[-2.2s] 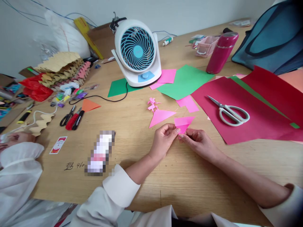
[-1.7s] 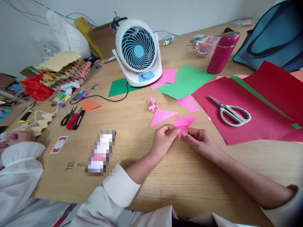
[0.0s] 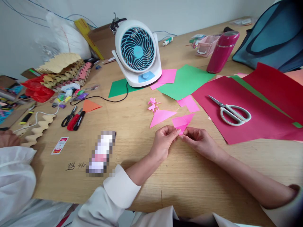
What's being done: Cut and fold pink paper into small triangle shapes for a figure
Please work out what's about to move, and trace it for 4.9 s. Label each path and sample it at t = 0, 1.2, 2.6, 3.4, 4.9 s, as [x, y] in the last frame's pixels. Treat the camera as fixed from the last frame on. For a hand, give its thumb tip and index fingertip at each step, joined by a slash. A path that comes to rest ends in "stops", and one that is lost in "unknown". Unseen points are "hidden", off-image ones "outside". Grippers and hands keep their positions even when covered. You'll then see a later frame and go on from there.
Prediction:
folded pink paper triangle: [182, 123] [182, 121] [186, 128] [187, 131] [187, 131]
right hand: [178, 136]/[182, 141] [180, 136]/[183, 139] [179, 137]/[185, 140] [180, 134]/[188, 141] [180, 136]/[182, 136]

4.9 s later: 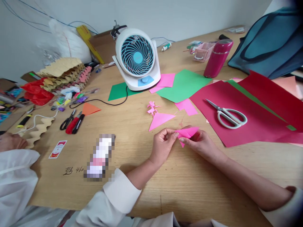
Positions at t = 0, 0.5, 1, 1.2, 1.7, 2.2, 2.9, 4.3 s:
folded pink paper triangle: [186, 134] [187, 135] [188, 135] [188, 136] [187, 135] [176, 124] [180, 128] [178, 129]
left hand: [179, 133]/[177, 137] [181, 134]/[178, 139] [181, 135]/[178, 138] [182, 135]/[179, 140] [182, 134]/[178, 139] [175, 128]/[170, 131] [182, 134]/[178, 137] [183, 135]/[178, 135]
right hand: [178, 138]/[181, 139] [182, 134]/[183, 135] [182, 134]/[186, 137] [182, 135]/[185, 136] [183, 133]/[183, 135] [183, 132]/[186, 138] [186, 130]/[189, 136] [190, 126]/[192, 140]

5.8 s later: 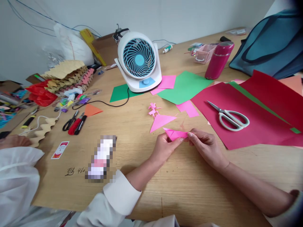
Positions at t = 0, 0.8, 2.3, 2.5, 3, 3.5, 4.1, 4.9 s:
folded pink paper triangle: [176, 134] [180, 132] [184, 133] [183, 133] [183, 132] [184, 132] [184, 131] [182, 137]
left hand: [185, 137]/[183, 137] [182, 134]/[173, 141] [183, 136]/[175, 143] [183, 135]/[174, 143] [182, 134]/[174, 143] [176, 130]/[169, 138] [184, 136]/[181, 137] [180, 134]/[177, 138]
right hand: [188, 134]/[192, 146] [191, 131]/[192, 142] [179, 142]/[184, 144] [180, 142]/[184, 145] [179, 142]/[184, 144] [180, 140]/[187, 144] [180, 140]/[185, 143] [179, 145]/[183, 149]

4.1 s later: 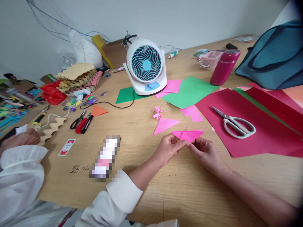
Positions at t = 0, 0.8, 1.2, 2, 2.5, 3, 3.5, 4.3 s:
folded pink paper triangle: [188, 136] [186, 141] [187, 141] [186, 137] stops
left hand: [189, 141]/[184, 142] [184, 138]/[181, 142] [183, 137]/[180, 139] [184, 139]/[176, 143] [183, 141]/[177, 144] [183, 141]/[179, 143] [183, 140]/[179, 141] [184, 139]/[180, 139]
right hand: [184, 144]/[189, 147] [183, 149]/[186, 153] [182, 149]/[187, 153] [184, 143]/[185, 147] [181, 145]/[181, 145] [180, 145]/[180, 143] [182, 145]/[188, 147] [180, 144]/[184, 146]

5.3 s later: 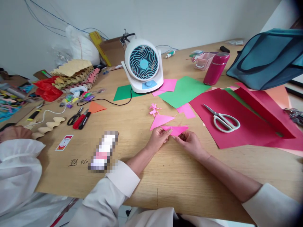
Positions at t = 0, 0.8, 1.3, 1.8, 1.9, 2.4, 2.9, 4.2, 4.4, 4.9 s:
folded pink paper triangle: [176, 131] [177, 130] [177, 130] [175, 131] [175, 131] [175, 136] [172, 138] [176, 135] [178, 143] [176, 145]
left hand: [173, 130]/[170, 133] [174, 129]/[171, 133] [174, 128]/[169, 131] [173, 128]/[167, 131] [173, 128]/[167, 131] [174, 131]/[168, 134] [174, 130]/[167, 132] [172, 129]/[168, 133] [176, 134]/[172, 139] [178, 136]/[174, 140]
right hand: [172, 136]/[176, 139] [172, 135]/[174, 137] [172, 136]/[176, 139] [172, 137]/[176, 140] [172, 137]/[178, 141] [175, 136]/[180, 142] [175, 139]/[183, 146] [180, 133]/[181, 138] [180, 132]/[181, 136] [176, 139]/[178, 144]

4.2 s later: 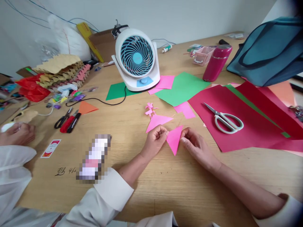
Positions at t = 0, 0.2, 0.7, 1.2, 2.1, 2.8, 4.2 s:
folded pink paper triangle: [174, 139] [178, 148] [175, 150] [175, 143] [178, 150] [180, 158] [184, 161]
left hand: [170, 132]/[166, 137] [174, 138]/[170, 143] [177, 140]/[173, 144] [173, 134]/[170, 139] [171, 139]/[175, 140] [172, 145]/[175, 149] [180, 158]/[181, 157]
right hand: [179, 138]/[181, 142] [179, 136]/[180, 140] [174, 144]/[178, 149] [178, 137]/[181, 143] [179, 142]/[176, 141] [185, 150]/[188, 154] [190, 152]/[193, 157]

